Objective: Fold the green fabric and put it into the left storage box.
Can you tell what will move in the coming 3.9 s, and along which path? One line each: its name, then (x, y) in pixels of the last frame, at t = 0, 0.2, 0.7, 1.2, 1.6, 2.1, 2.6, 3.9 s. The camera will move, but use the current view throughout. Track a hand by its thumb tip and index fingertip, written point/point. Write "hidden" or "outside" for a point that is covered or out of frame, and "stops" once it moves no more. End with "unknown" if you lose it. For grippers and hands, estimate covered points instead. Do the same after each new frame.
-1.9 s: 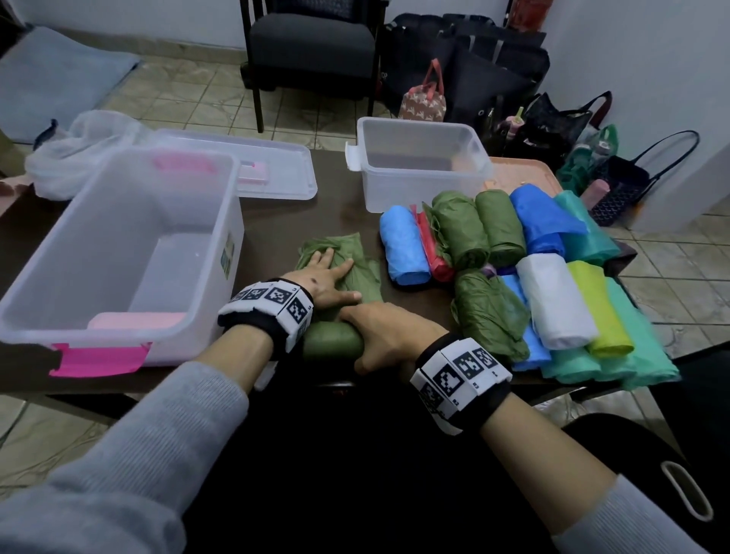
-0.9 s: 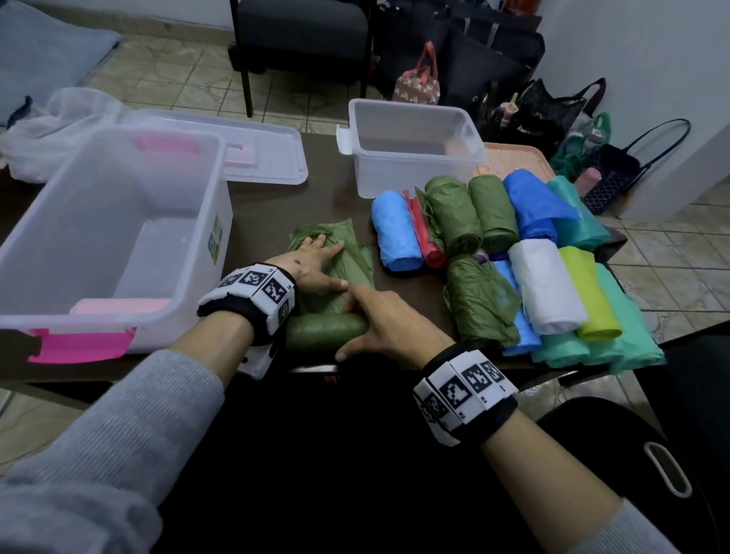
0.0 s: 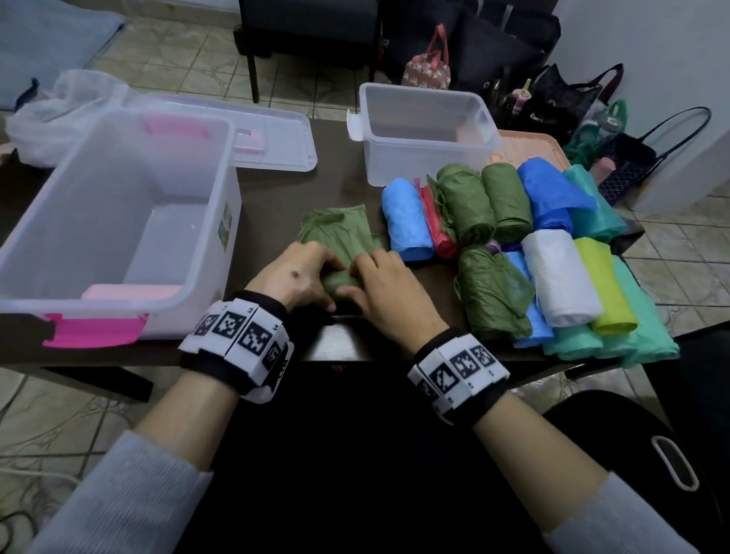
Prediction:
olive green fabric roll: (340, 260) (343, 267) (342, 267) (343, 269) (339, 284) (336, 284) (321, 281) (88, 195)
large clear storage box with pink latches: (128, 223) (128, 223) (128, 223) (128, 223) (128, 223) (128, 223) (128, 223) (78, 217)
left hand: (336, 312)/(343, 266) (337, 307)/(347, 275) (338, 303)/(343, 265) (333, 295)/(336, 266) (328, 307)/(332, 273) (329, 300)/(331, 264) (345, 243)/(338, 234) (2, 161)/(17, 212)
right hand: (339, 290)/(356, 270) (345, 322)/(351, 273) (341, 303)/(349, 275) (340, 304)/(343, 267) (336, 304)/(337, 277) (330, 321)/(338, 258) (317, 304)/(341, 284) (114, 219)/(143, 173)

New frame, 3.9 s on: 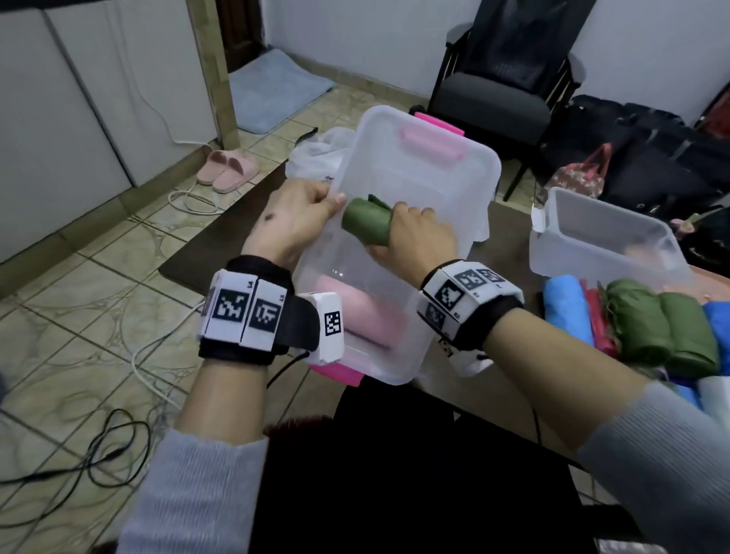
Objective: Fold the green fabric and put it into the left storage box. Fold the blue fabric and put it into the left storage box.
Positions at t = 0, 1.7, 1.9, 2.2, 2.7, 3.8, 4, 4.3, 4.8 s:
olive green fabric roll: (376, 224) (402, 283) stops
light blue fabric roll: (567, 308) (567, 308) (567, 308) (567, 308) (559, 311) (516, 310) (525, 308) (514, 329) (512, 323)
large clear storage box with pink latches: (394, 242) hidden (412, 248) (431, 251) stops

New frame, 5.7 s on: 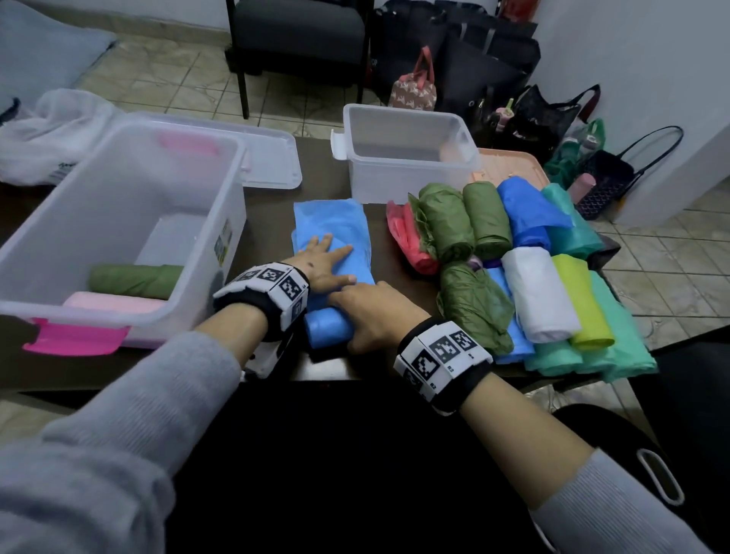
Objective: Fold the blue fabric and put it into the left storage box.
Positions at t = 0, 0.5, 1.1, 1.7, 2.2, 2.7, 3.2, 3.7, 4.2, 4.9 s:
light blue fabric roll: (332, 272) (330, 279) (333, 277) (332, 265) (339, 288) (339, 283) (341, 300) (341, 293) (350, 295) (326, 298)
left hand: (355, 277)/(347, 246) (355, 288)/(351, 249) (342, 269)/(339, 238) (322, 324)/(329, 288) (324, 324)/(331, 297) (329, 318)/(334, 290) (338, 309)/(338, 288) (331, 298)/(339, 278) (324, 309)/(335, 279) (325, 276)/(332, 266)
right hand: (350, 337)/(332, 312) (338, 349)/(325, 316) (326, 336)/(337, 302) (327, 282)/(341, 277) (337, 332)/(341, 304) (340, 301)/(346, 284) (340, 329)/(347, 301) (337, 315)/(346, 282) (342, 329)/(353, 258) (321, 317)/(346, 296)

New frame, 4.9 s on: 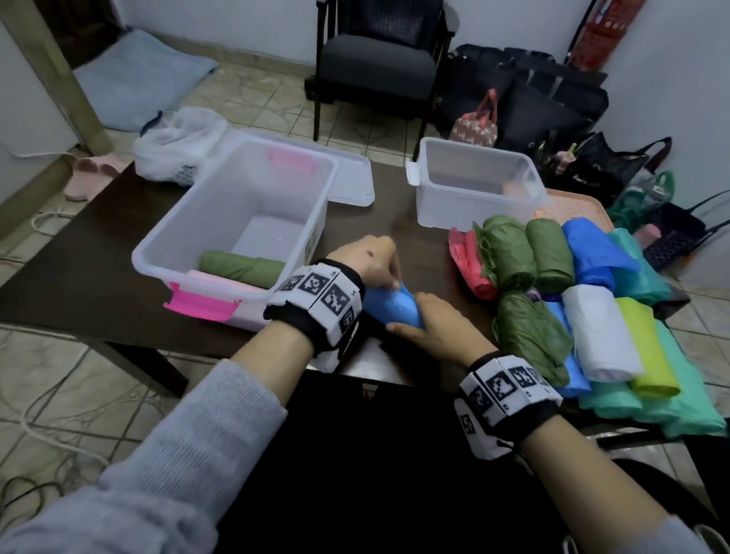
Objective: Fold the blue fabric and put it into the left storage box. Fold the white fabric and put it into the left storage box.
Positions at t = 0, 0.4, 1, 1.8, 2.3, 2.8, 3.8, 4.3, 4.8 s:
light blue fabric roll: (392, 306) (350, 204) (244, 149) (241, 240) (258, 249) stops
white fabric roll: (601, 332) (601, 332) (601, 332) (601, 332) (601, 332) (601, 332) (601, 332) (586, 310) (534, 262)
large clear storage box with pink latches: (242, 228) (252, 227) (248, 236) (259, 231) (260, 226) (262, 231) (231, 232) stops
left hand: (397, 286)/(401, 279) (227, 135)/(212, 131) (186, 185)/(194, 193) (168, 171)/(169, 173) (190, 166)/(191, 173) (200, 183)/(189, 181) (449, 290)/(426, 261) (434, 320)/(416, 285) (431, 320)/(415, 285)
right hand: (386, 323)/(408, 308) (337, 205)/(351, 219) (248, 171)/(274, 136) (230, 243)/(257, 229) (281, 151)/(280, 110) (311, 215)/(298, 220) (558, 282)/(562, 266) (570, 317)/(607, 313) (518, 263)/(551, 250)

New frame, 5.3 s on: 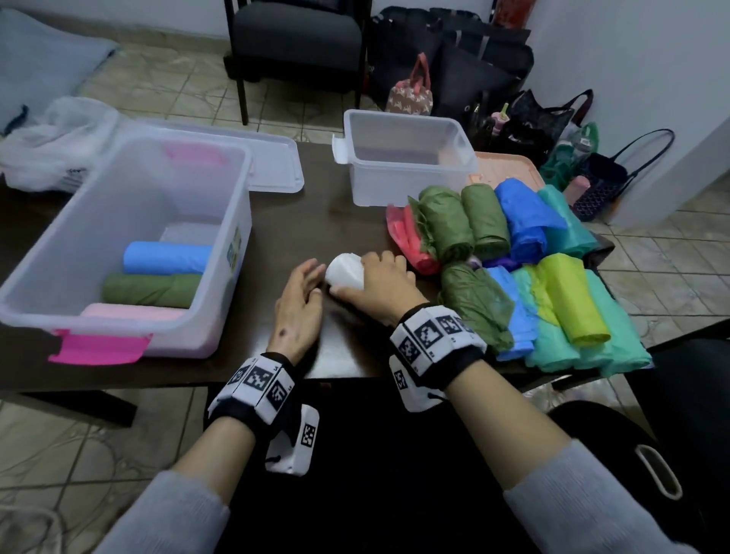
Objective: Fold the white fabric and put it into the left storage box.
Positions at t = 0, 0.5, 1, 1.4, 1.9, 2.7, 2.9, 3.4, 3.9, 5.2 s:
white fabric roll: (348, 273) (338, 298) (344, 294) (346, 288) (345, 295) (338, 301) (338, 301) (344, 297) (343, 298) (351, 291)
left hand: (311, 293)/(315, 260) (311, 264)/(310, 264) (352, 263)/(347, 260) (340, 155)/(333, 135) (361, 291)/(359, 261) (359, 292)/(357, 254) (359, 292)/(357, 253) (342, 322)/(346, 312) (333, 342)/(344, 314) (345, 306)/(341, 289)
right hand: (338, 288)/(365, 263) (345, 324)/(344, 291) (346, 347)/(339, 310) (352, 347)/(335, 316) (356, 355)/(346, 323) (342, 370)/(338, 330) (338, 383)/(341, 341) (334, 346)/(347, 322) (344, 361)/(348, 313) (356, 310)/(352, 299)

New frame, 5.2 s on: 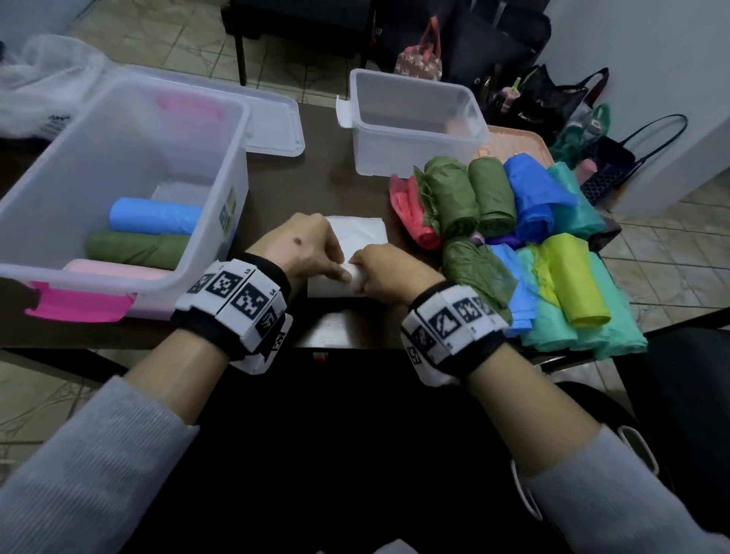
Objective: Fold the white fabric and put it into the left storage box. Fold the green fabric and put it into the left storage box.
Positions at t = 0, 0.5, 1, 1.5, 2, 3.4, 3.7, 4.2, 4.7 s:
white fabric roll: (351, 260) (346, 256) (349, 267) (342, 265) (327, 203) (183, 169) (201, 191) stops
large clear storage box with pink latches: (129, 199) (129, 199) (129, 199) (129, 199) (129, 199) (123, 195) (148, 194) (170, 203) (176, 214)
left hand: (345, 276)/(341, 259) (343, 258)/(337, 258) (342, 274)/(345, 253) (343, 263)/(347, 250) (312, 135)/(300, 118) (29, 102)/(43, 130) (60, 101)/(72, 123) (123, 131)/(117, 145) (201, 55)/(170, 33)
right hand: (356, 281)/(352, 270) (354, 296)/(350, 249) (342, 285)/(356, 272) (332, 299)/(353, 264) (327, 217)/(343, 214) (157, 155)/(187, 140) (165, 89)/(122, 36) (238, 189)/(261, 155) (401, 168)/(412, 161)

